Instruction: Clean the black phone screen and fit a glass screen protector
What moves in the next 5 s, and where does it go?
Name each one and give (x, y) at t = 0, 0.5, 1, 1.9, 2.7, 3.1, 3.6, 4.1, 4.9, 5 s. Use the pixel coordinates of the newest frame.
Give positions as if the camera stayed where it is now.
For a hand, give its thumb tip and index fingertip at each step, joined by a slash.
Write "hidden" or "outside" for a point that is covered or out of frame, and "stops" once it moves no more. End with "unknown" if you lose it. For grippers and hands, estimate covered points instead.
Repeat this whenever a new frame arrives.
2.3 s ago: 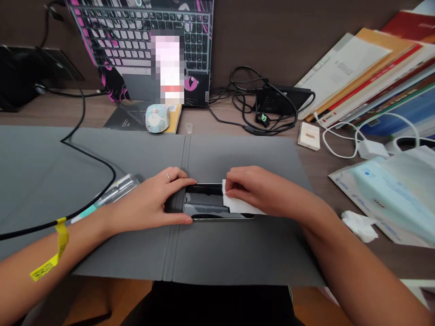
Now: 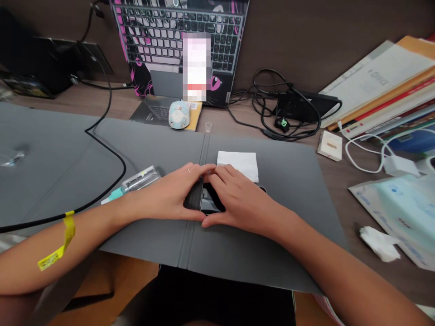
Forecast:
white cleaning wipe: (239, 165) (239, 165) (239, 165) (239, 165) (239, 165) (236, 167) (253, 143) (270, 131) (283, 143) (250, 188)
left hand: (208, 220)/(218, 168) (207, 218)/(217, 165) (207, 217)/(218, 163) (207, 214)/(219, 164) (208, 201)/(213, 165) (205, 181)/(206, 173) (198, 166)/(203, 167) (197, 165)/(203, 161) (198, 181)/(203, 175) (197, 181)/(203, 177)
right hand: (201, 227)/(204, 184) (194, 231)/(204, 185) (196, 230)/(205, 186) (197, 226)/(205, 185) (245, 156)/(242, 154) (245, 167)/(241, 149) (269, 147)/(269, 147) (284, 137)/(286, 135) (283, 157)/(282, 155) (265, 196)/(253, 195)

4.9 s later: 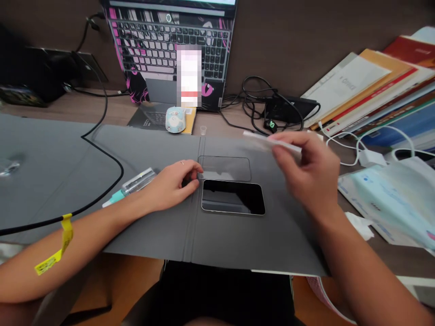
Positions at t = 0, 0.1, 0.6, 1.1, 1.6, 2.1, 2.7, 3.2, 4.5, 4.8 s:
white cleaning wipe: (269, 140) (243, 182) (230, 188) (236, 201) (219, 190) (252, 198) (267, 217) (267, 208) (228, 208) (212, 198)
left hand: (197, 180)/(201, 174) (195, 180)/(201, 176) (194, 177)/(200, 180) (194, 175)/(199, 178) (195, 175)/(200, 178) (201, 182)/(203, 183) (206, 209)/(211, 182) (206, 212)/(210, 183) (195, 176)/(200, 177) (193, 176)/(190, 183)
right hand: (271, 153)/(269, 151) (257, 188)/(247, 188) (193, 228)/(213, 184) (205, 241)/(221, 196) (175, 231)/(205, 185) (216, 236)/(237, 187) (228, 256)/(256, 202) (231, 244)/(253, 194) (197, 270)/(212, 205) (183, 263)/(196, 198)

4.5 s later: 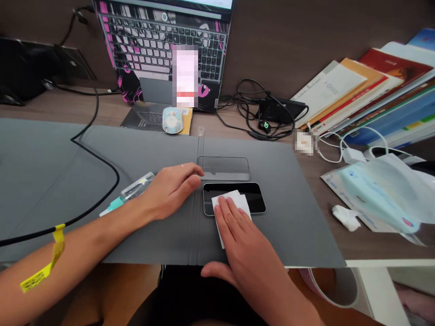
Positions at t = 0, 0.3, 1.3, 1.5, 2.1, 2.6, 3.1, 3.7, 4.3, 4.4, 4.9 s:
white cleaning wipe: (230, 208) (215, 200) (259, 195) (252, 197) (215, 200) (213, 190) (237, 219) (259, 203) (224, 192) (218, 192) (219, 213)
left hand: (201, 178)/(202, 179) (200, 178)/(193, 185) (197, 174)/(197, 172) (197, 174)/(198, 170) (204, 178)/(199, 173) (188, 183)/(197, 175) (192, 192)/(203, 183) (192, 191)/(206, 183) (198, 187)/(204, 180) (199, 186)/(204, 181) (204, 192)/(206, 189)
right hand: (202, 274)/(215, 207) (188, 268)/(198, 200) (231, 223)/(249, 184) (214, 232)/(236, 187) (181, 265)/(202, 203) (180, 257)/(199, 192) (214, 269)/(224, 217) (236, 235)/(247, 194) (175, 231)/(209, 187) (167, 237)/(203, 189) (183, 258)/(204, 211)

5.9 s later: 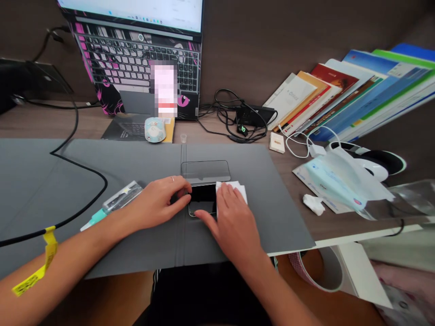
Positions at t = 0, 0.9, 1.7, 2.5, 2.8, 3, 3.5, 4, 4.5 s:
white cleaning wipe: (232, 192) (241, 193) (230, 191) (199, 196) (218, 209) (239, 206) (233, 189) (200, 192) (224, 203)
left hand: (189, 195)/(188, 197) (188, 187)/(183, 194) (187, 185)/(183, 192) (186, 182)/(181, 191) (186, 182)/(182, 190) (186, 182)/(182, 190) (187, 182)/(183, 189) (185, 180)/(181, 190) (184, 182)/(178, 191)
right hand: (196, 212)/(218, 185) (208, 222)/(229, 186) (207, 237)/(213, 191) (153, 262)/(180, 198) (190, 278)/(202, 213) (217, 254)/(223, 205) (210, 238)/(219, 188) (169, 265)/(182, 195) (205, 266)/(208, 206)

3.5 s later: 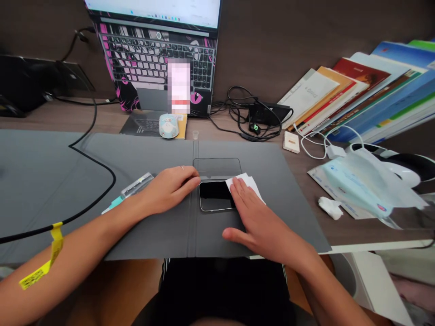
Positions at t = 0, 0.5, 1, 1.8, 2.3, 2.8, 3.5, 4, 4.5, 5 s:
white cleaning wipe: (245, 187) (212, 188) (236, 200) (213, 195) (250, 193) (270, 193) (260, 192) (253, 193) (265, 162) (273, 186)
left hand: (199, 178)/(195, 185) (198, 176)/(193, 185) (197, 178)/(190, 187) (197, 175)/(188, 186) (195, 174)/(186, 186) (195, 176)/(186, 187) (196, 178)/(187, 188) (198, 180)/(194, 187) (197, 181)/(198, 166) (201, 180)/(205, 152)
right hand: (221, 234)/(230, 186) (181, 256)/(194, 191) (216, 260)/(220, 203) (169, 264)/(193, 195) (230, 219)/(237, 186) (270, 207)/(261, 189) (273, 208)/(258, 192) (266, 210)/(247, 198) (275, 166)/(262, 157) (243, 163)/(238, 153)

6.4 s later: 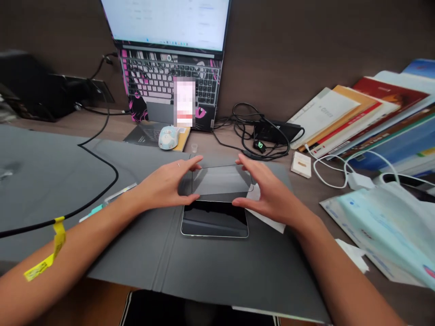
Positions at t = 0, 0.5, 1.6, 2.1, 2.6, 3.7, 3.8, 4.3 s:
glass screen protector: (220, 181) (219, 185) (215, 197) (208, 208) (214, 212) (211, 217) stops
left hand: (195, 193)/(203, 155) (194, 198)/(206, 164) (198, 216)/(197, 177) (198, 222)/(192, 190) (195, 225)/(188, 198) (188, 235)/(192, 203) stops
right hand: (234, 199)/(238, 152) (239, 194)/(238, 156) (252, 173)/(230, 173) (242, 183)/(247, 198) (230, 242)/(223, 197) (228, 231)/(217, 204) stops

